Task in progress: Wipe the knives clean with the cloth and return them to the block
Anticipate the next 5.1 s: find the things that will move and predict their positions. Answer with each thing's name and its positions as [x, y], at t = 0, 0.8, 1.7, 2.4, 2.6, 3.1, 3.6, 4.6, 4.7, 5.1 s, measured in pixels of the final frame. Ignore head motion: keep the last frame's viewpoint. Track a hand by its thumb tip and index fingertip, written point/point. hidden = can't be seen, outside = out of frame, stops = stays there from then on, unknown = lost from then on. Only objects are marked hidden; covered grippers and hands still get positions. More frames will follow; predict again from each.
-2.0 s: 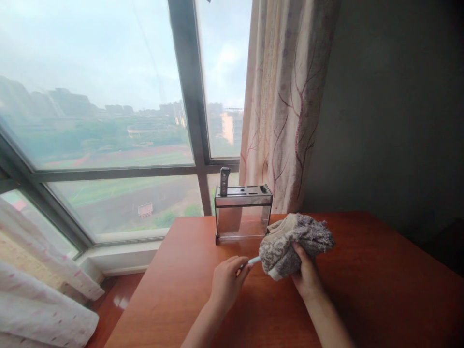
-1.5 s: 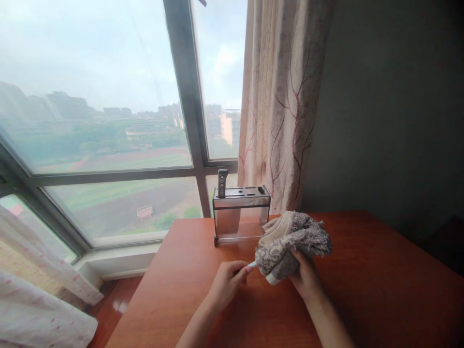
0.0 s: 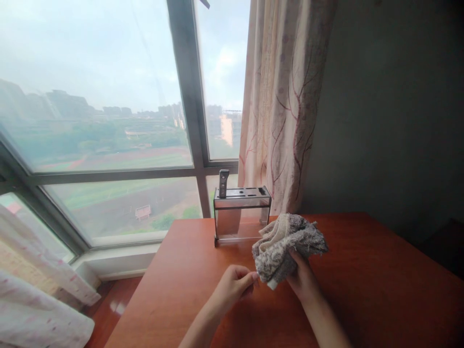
gray fluffy cloth: [287, 247] [289, 248] [287, 246] [302, 250] [297, 247] [299, 246] [288, 247] [293, 246] [296, 245] [303, 246]
honing steel with dark handle: [257, 275] hidden [250, 269] [270, 277] [264, 268] [266, 273] [252, 266] [253, 257] [256, 258] [262, 266]
left hand: [258, 272]/[257, 291] [256, 270]/[255, 289] [251, 270]/[254, 268] [265, 282]/[266, 299] [257, 273]/[261, 276] [264, 276]/[263, 291] [253, 271]/[253, 270] [243, 264]/[244, 262] [245, 266]/[246, 264] [254, 271]/[252, 286]
right hand: [289, 248]/[286, 238] [290, 252]/[290, 238] [286, 244]/[288, 238] [308, 249]/[302, 239] [302, 243]/[296, 237] [302, 246]/[296, 237] [291, 242]/[293, 235] [300, 239]/[294, 236] [303, 240]/[298, 234] [308, 243]/[301, 235]

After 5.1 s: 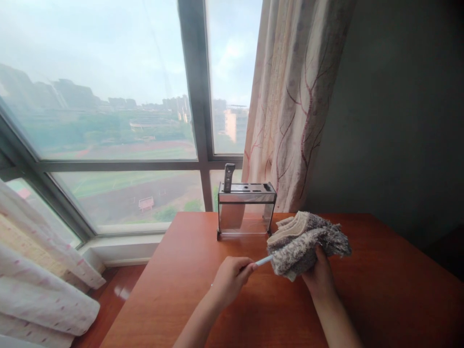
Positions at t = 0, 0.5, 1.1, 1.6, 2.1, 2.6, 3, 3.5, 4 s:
gray fluffy cloth: [306, 244] [302, 243] [300, 243] [297, 246] [288, 248] [291, 252] [281, 255] [283, 253] [278, 258]
honing steel with dark handle: [264, 261] [261, 257] [261, 259] [267, 267] [250, 265] [257, 287] [255, 276] [252, 266] hidden
left hand: [256, 265]/[254, 279] [253, 264]/[254, 274] [255, 269]/[252, 272] [262, 267]/[263, 287] [254, 266]/[254, 276] [264, 267]/[261, 292] [270, 275]/[262, 288] [259, 266]/[262, 273] [265, 267]/[262, 287]
right hand: [311, 240]/[304, 233] [309, 239]/[301, 232] [309, 240]/[300, 232] [308, 245]/[294, 234] [288, 245]/[292, 233] [291, 248]/[290, 237] [282, 256]/[282, 244] [282, 248]/[287, 239] [277, 262]/[279, 250]

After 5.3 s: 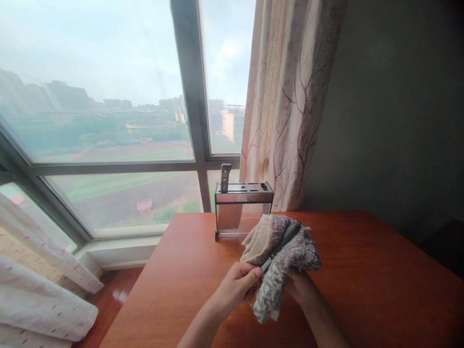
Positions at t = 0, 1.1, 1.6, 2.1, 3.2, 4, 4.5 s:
gray fluffy cloth: [280, 258] [284, 251] [289, 254] [293, 247] [296, 249] [296, 244] [294, 251]
left hand: [261, 268]/[257, 291] [255, 280]/[260, 285] [261, 270]/[258, 299] [262, 269]/[260, 289] [263, 272]/[267, 297] [257, 266]/[256, 282] [261, 269]/[263, 292]
right hand: [278, 266]/[276, 256] [285, 249]/[286, 238] [286, 253]/[288, 245] [300, 244]/[296, 235] [300, 242]/[293, 233] [304, 237]/[297, 230] [302, 244]/[285, 236]

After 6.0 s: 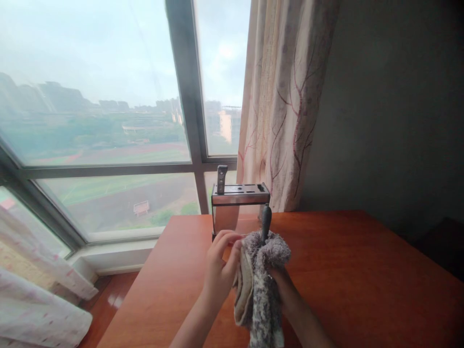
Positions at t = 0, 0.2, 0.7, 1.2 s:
gray fluffy cloth: [261, 285] [255, 288] [258, 284] [249, 289]
honing steel with dark handle: [265, 230] [254, 235] [252, 231] [245, 231]
left hand: [241, 244]/[245, 239] [253, 233]/[257, 227] [259, 229]/[260, 224] [249, 209]/[243, 205]
right hand: [263, 263]/[255, 255] [259, 270]/[251, 259] [261, 266]/[252, 253] [251, 278]/[246, 259]

